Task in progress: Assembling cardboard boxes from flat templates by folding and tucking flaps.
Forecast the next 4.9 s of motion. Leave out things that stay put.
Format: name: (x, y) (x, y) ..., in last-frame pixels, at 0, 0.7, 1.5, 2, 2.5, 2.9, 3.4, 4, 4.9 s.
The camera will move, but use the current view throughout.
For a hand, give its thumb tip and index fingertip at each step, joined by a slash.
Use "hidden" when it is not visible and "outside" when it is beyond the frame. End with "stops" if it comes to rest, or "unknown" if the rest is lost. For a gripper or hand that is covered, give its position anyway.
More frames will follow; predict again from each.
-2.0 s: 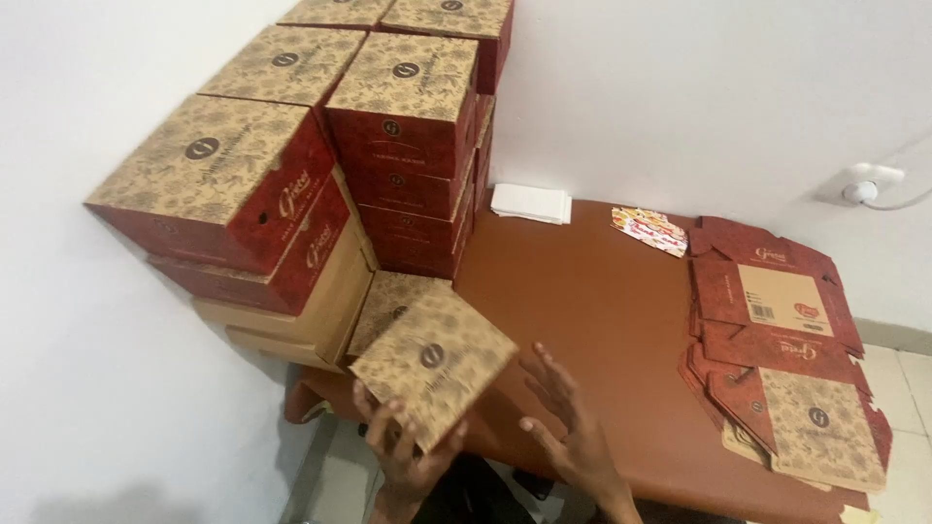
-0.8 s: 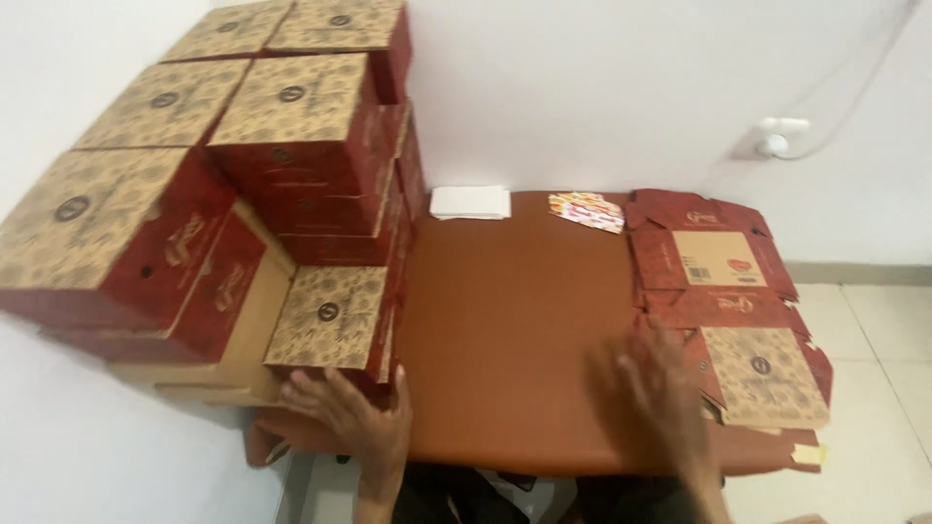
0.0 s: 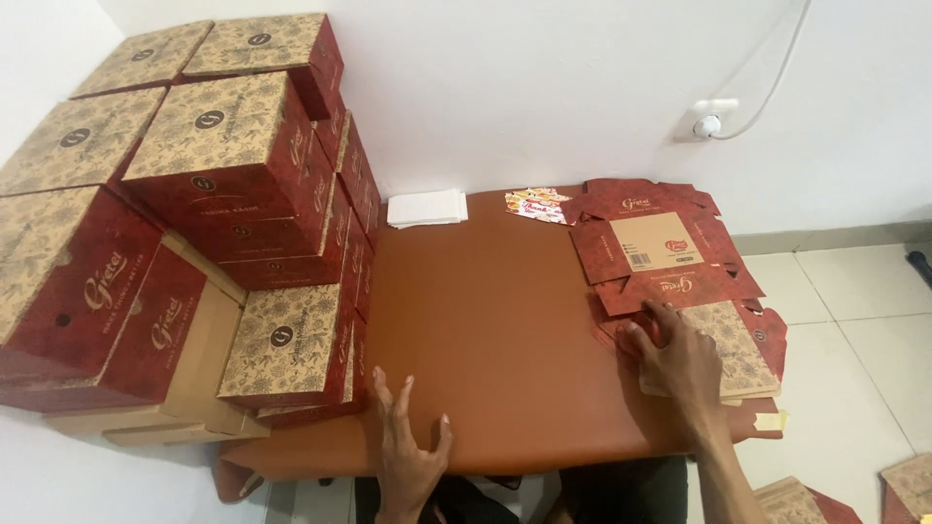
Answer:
flat red and tan cardboard box template: (673, 281) (680, 268) (519, 395) (523, 367) (485, 238) (493, 252) stops
left hand: (444, 417)/(410, 377) (446, 418)/(405, 371) (471, 439)/(436, 362) (455, 381)/(465, 355) (444, 263)/(448, 237) (442, 264)/(427, 230) (444, 256)/(417, 229) (467, 266)/(465, 273) (459, 310)/(466, 286)
right hand: (633, 325)/(647, 304) (764, 291)/(754, 287) (592, 371)/(573, 370) (593, 330)/(584, 329) (541, 241)/(563, 192) (540, 294)/(541, 251) (527, 294)/(518, 289) (517, 301)/(518, 293) (550, 301)/(535, 290)

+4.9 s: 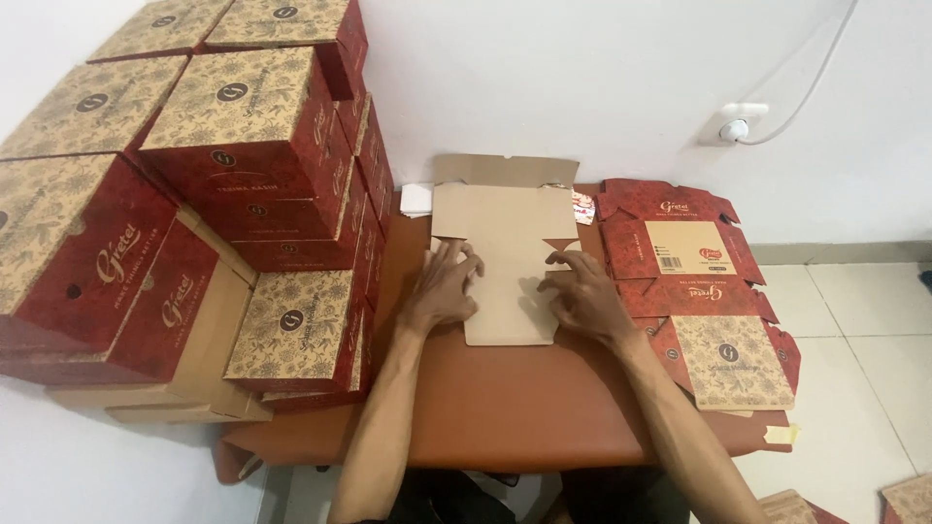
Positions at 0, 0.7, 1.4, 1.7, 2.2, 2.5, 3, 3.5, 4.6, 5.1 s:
flat red and tan cardboard box template: (507, 252) (505, 250) (503, 250) (500, 251) (502, 251) (503, 250) (502, 249) (505, 248) (510, 254) (515, 234)
left hand: (467, 305)/(476, 281) (486, 349)/(483, 316) (503, 339)/(484, 313) (503, 340)/(480, 314) (468, 266)/(431, 239) (463, 274)/(473, 248) (481, 276)/(482, 265) (467, 253)/(464, 218) (496, 341)/(501, 312) (487, 252)/(490, 248)
right hand: (560, 301)/(546, 289) (526, 344)/(545, 304) (510, 331)/(536, 302) (514, 328)/(533, 301) (539, 279)/(568, 252) (537, 282)/(542, 240) (531, 263)/(521, 269) (514, 268)/(522, 254) (549, 261)/(555, 266) (593, 253)/(561, 244)

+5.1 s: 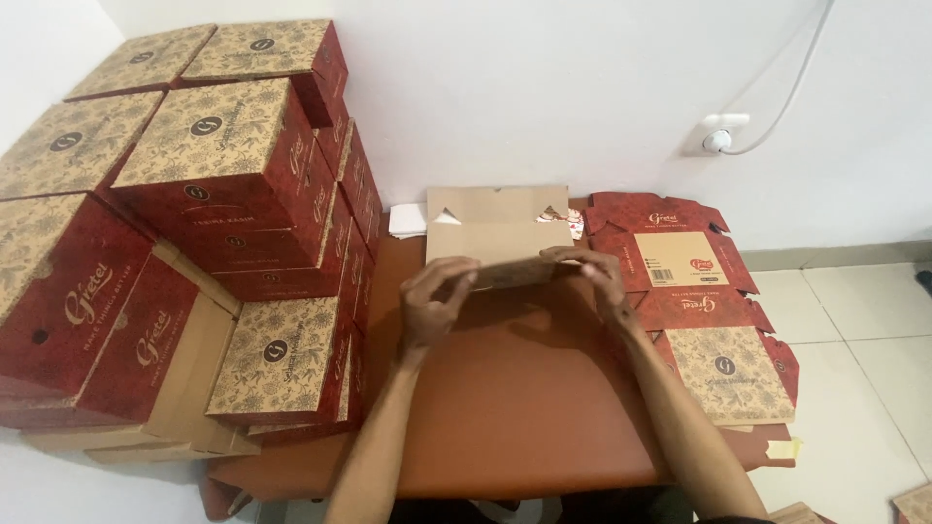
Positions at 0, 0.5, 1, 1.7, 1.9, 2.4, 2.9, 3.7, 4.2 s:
flat red and tan cardboard box template: (502, 255) (511, 251) (501, 281) (501, 284) (501, 284) (501, 284) (504, 280) (501, 304) (500, 305)
left hand: (474, 274)/(477, 270) (467, 264)/(421, 231) (460, 297)/(440, 273) (466, 298)/(435, 277) (467, 299)/(435, 278) (465, 300)/(434, 278) (464, 283)/(439, 252) (469, 310)/(470, 318) (487, 329)/(473, 315)
right hand: (583, 271)/(551, 262) (571, 247)/(569, 249) (546, 285)/(567, 252) (531, 294)/(543, 261) (530, 293)/(543, 263) (531, 293)/(541, 261) (535, 294)/(561, 226) (533, 296)/(542, 308) (514, 316)/(514, 298)

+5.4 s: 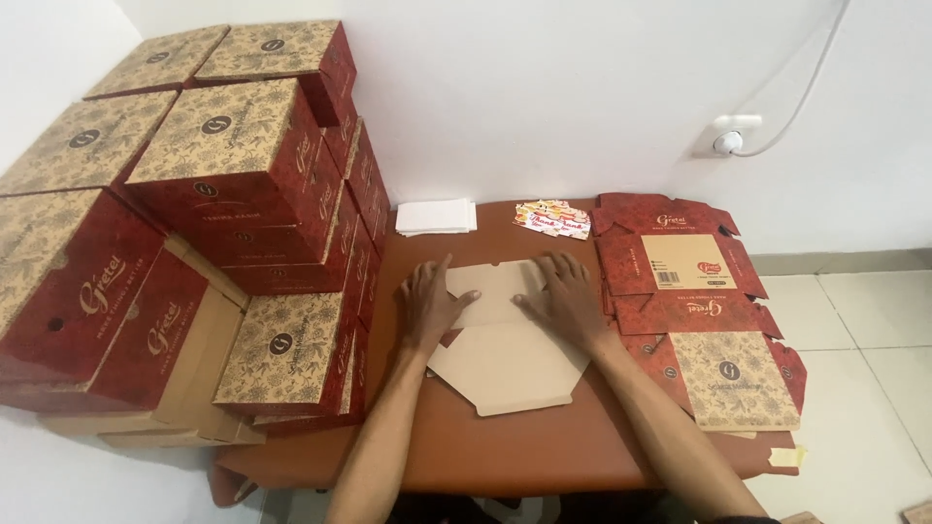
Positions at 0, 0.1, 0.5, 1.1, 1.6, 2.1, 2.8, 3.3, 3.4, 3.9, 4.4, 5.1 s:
flat red and tan cardboard box template: (505, 330) (508, 330) (510, 329) (508, 337) (506, 335) (507, 336) (509, 333) (511, 328) (510, 328) (511, 329) (508, 312) (510, 315)
left hand: (475, 294)/(449, 258) (479, 298)/(450, 254) (473, 289)/(463, 278) (488, 285)/(469, 316) (472, 337)/(475, 303) (493, 344)/(488, 292) (497, 318)/(486, 270) (497, 302)/(480, 268) (484, 277)/(463, 261) (481, 273)/(455, 256) (509, 310)/(491, 284) (500, 345)/(500, 310)
right hand: (517, 297)/(530, 260) (516, 301)/(539, 258) (542, 282)/(545, 258) (525, 287)/(535, 293) (517, 323)/(534, 295) (518, 313)/(531, 291) (535, 309)/(533, 252) (545, 272)/(547, 251) (547, 265)/(551, 249) (552, 272)/(551, 246) (550, 275)/(548, 256) (537, 285)/(537, 263)

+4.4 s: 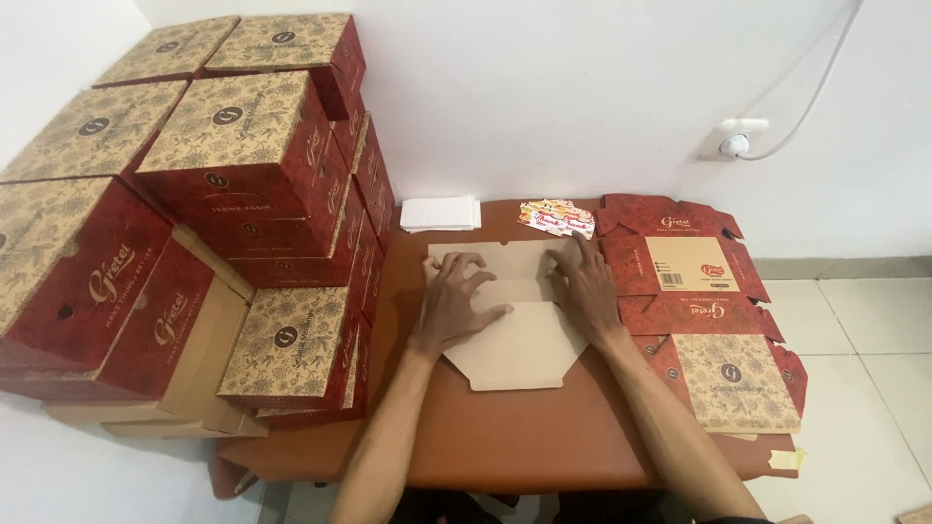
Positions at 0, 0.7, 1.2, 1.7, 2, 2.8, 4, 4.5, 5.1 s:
flat red and tan cardboard box template: (510, 310) (512, 314) (511, 314) (511, 313) (513, 316) (526, 300) (522, 352) (519, 343) (516, 341)
left hand: (511, 309)/(493, 282) (502, 343)/(502, 308) (504, 345)/(502, 300) (501, 348)/(501, 310) (498, 354)/(504, 317) (518, 336)/(510, 294) (478, 324)/(486, 287) (478, 301)/(445, 270) (458, 261)/(439, 250)
right hand: (552, 275)/(550, 256) (538, 284)/(539, 262) (539, 288)/(537, 261) (539, 288)/(538, 255) (545, 278)/(549, 250) (572, 294)/(582, 283) (614, 386)/(623, 354) (607, 388)/(618, 349) (560, 396)/(581, 336)

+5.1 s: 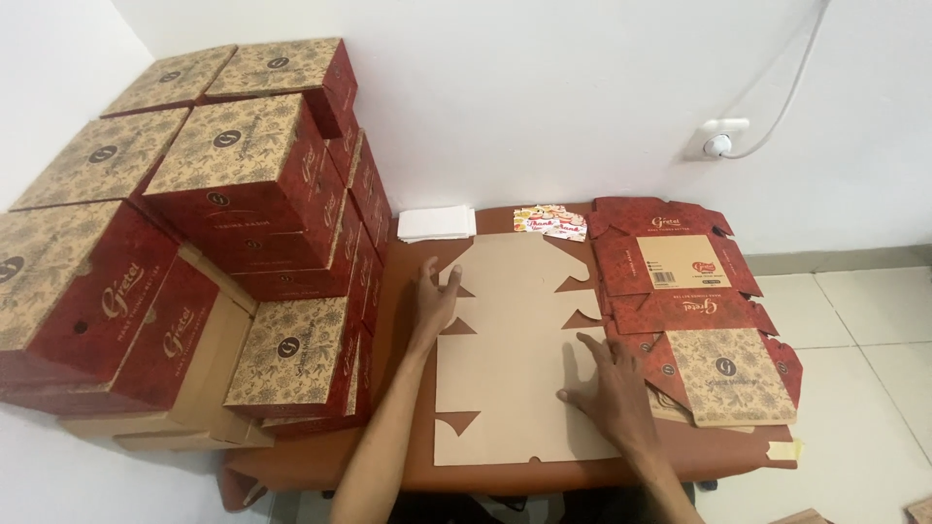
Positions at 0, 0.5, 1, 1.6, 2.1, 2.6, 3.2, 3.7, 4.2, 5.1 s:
flat red and tan cardboard box template: (517, 344) (518, 342) (519, 316) (520, 296) (526, 301) (528, 299) (527, 300) (524, 299) (505, 313) (499, 314)
left hand: (457, 267)/(438, 258) (471, 270)/(467, 283) (457, 269)/(458, 239) (468, 294)/(430, 259) (505, 334)/(506, 312) (491, 334)/(495, 263) (471, 330)/(478, 326) (483, 380)/(464, 352) (470, 405)/(452, 390) (456, 410)/(449, 360)
right hand: (561, 396)/(580, 336) (571, 380)/(568, 339) (577, 349)/(583, 324) (528, 340)/(538, 271) (537, 338)/(530, 310) (593, 331)/(577, 284) (599, 382)/(602, 358) (569, 389)/(584, 364) (549, 404)/(569, 364) (572, 389)/(562, 363)

